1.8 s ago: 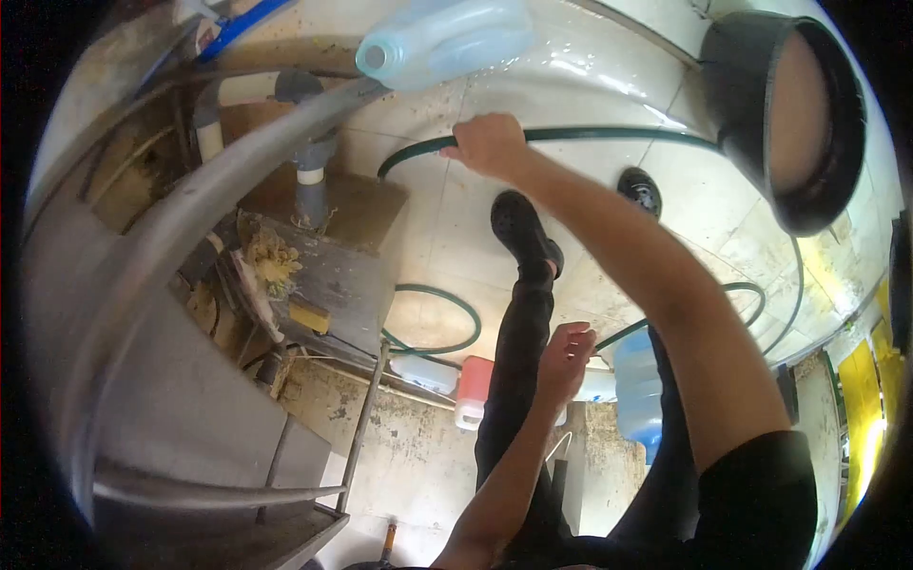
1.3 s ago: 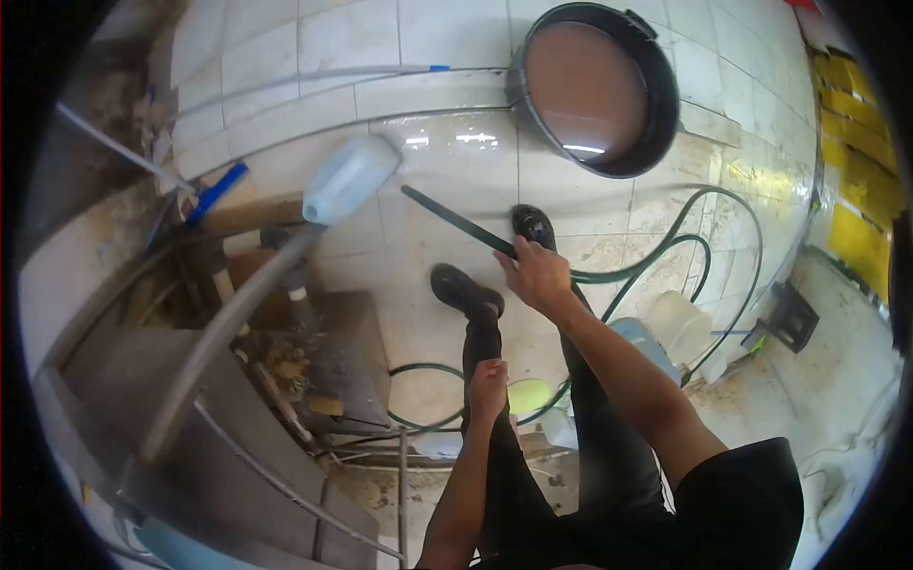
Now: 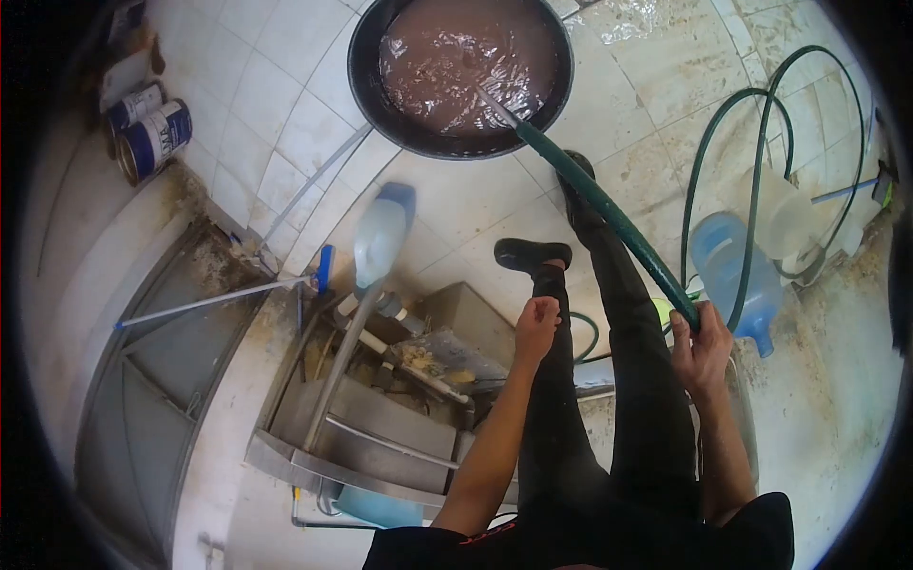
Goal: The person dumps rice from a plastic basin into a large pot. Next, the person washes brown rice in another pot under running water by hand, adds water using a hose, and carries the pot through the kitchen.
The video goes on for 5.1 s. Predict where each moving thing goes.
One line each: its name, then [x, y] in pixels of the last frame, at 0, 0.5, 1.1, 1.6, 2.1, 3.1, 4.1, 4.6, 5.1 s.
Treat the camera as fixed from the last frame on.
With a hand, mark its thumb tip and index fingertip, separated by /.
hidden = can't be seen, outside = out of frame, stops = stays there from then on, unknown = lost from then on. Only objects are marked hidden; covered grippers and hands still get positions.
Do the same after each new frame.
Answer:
green garden hose: [635, 242] [633, 257] [637, 258] [641, 248] [575, 327] [688, 93] stops
left hand: [553, 301]/[553, 302] [552, 295]/[550, 297] [552, 291]/[550, 293] [545, 296]/[544, 298] [542, 321]/[542, 322] [495, 368]/[499, 365] [295, 488]/[303, 488] [295, 494]/[295, 494] [267, 482]/[264, 490]
right hand: [680, 315]/[691, 319] [682, 310]/[693, 310] [678, 303]/[691, 307] [668, 303]/[681, 306] [565, 348]/[584, 340] [517, 291]/[522, 287] [355, 383]/[372, 378] [353, 395]/[365, 387] [591, 409]/[590, 393]

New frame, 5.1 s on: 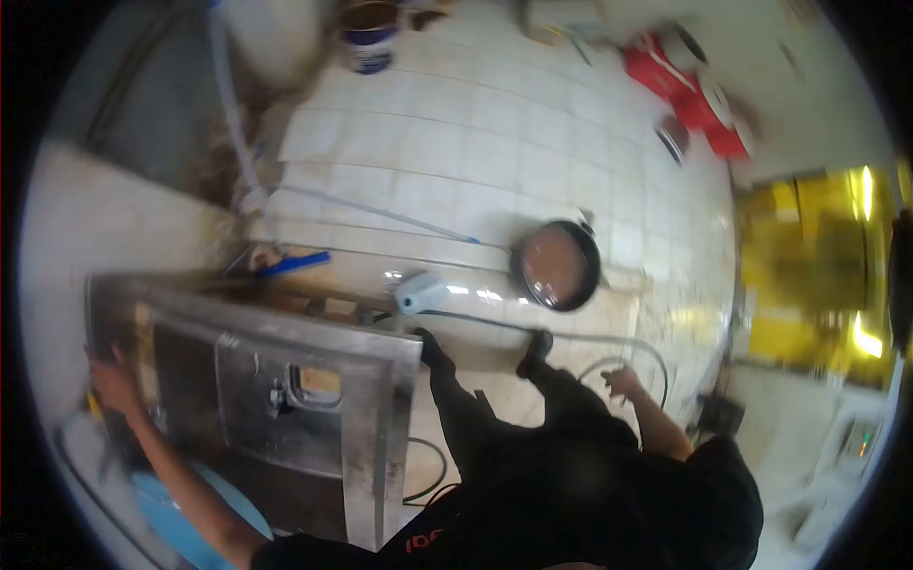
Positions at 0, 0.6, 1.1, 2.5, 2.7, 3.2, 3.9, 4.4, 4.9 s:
left hand: [110, 342]/[87, 344] [555, 317]/[539, 303] [585, 340]/[574, 344] [541, 301]/[529, 312] [533, 309]/[523, 321] [526, 334]/[523, 344] stops
right hand: [605, 387]/[604, 382] [638, 324]/[636, 328] [617, 363]/[614, 369] [591, 230]/[593, 221] [573, 272]/[564, 266] [559, 285]/[545, 277] [555, 283]/[549, 275] [559, 250]/[553, 246] [556, 249]/[545, 245]

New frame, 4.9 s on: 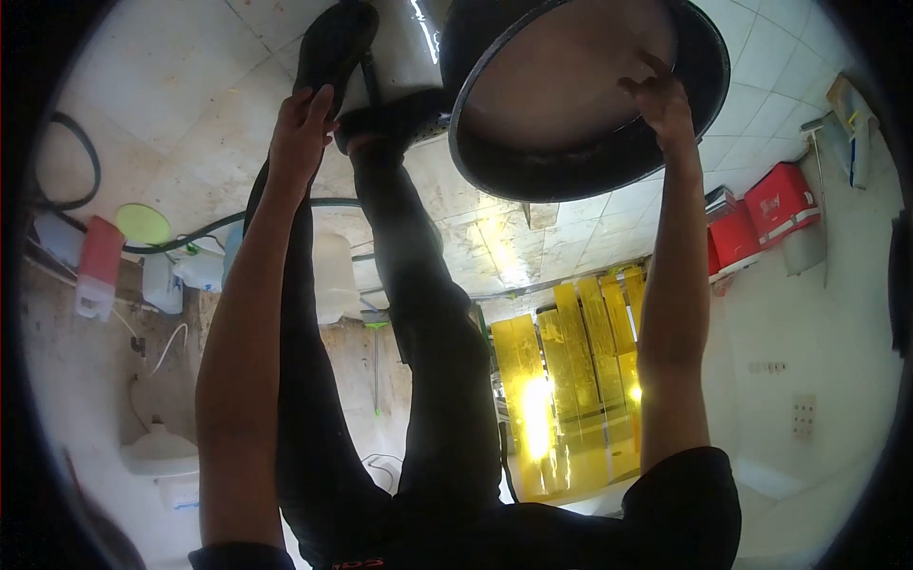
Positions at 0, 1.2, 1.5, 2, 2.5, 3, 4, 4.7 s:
large black pot of brown rice: [585, 91] [587, 93] [565, 82] [648, 337] [650, 445] [647, 420] [589, 393] [561, 380]
left hand: [328, 91]/[317, 93] [475, 126]/[445, 128] [472, 94]/[453, 87] [653, 345]/[645, 328] [695, 453]/[692, 456] [683, 423]/[684, 422] [609, 394]/[609, 393] [577, 382]/[577, 380]
right hand: [622, 83]/[629, 53] [694, 143]/[710, 142] [670, 116]/[676, 118] [630, 329]/[623, 324] [619, 451]/[609, 450] [614, 439]/[607, 439] [569, 407]/[565, 406] [548, 391]/[542, 389]

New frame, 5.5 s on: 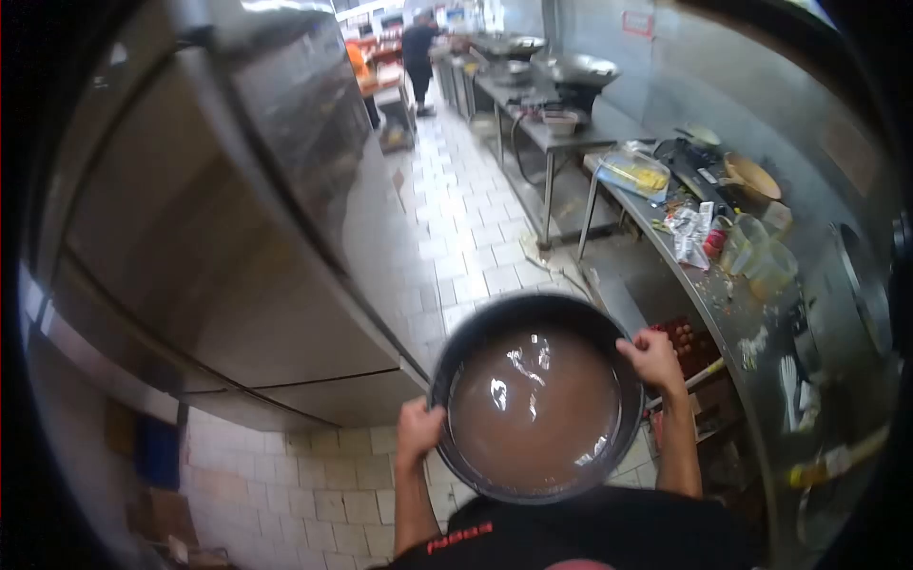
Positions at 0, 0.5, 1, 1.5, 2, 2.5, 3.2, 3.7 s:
large black pot of brown rice: [536, 399] [484, 163] [447, 103] [427, 83] [423, 69] [425, 63] [420, 61] [411, 65]
left hand: [442, 413]/[443, 416] [432, 180]/[433, 183] [416, 114]/[417, 116] [403, 88]/[404, 90] [406, 72]/[407, 74] [411, 67]/[410, 69] [406, 64]/[406, 66] [400, 66]/[399, 68]
right hand: [621, 345]/[632, 353] [526, 137]/[536, 143] [472, 88]/[480, 91] [447, 74]/[453, 76] [441, 63]/[445, 64] [439, 56]/[443, 56] [433, 57]/[437, 59] [424, 61]/[428, 62]

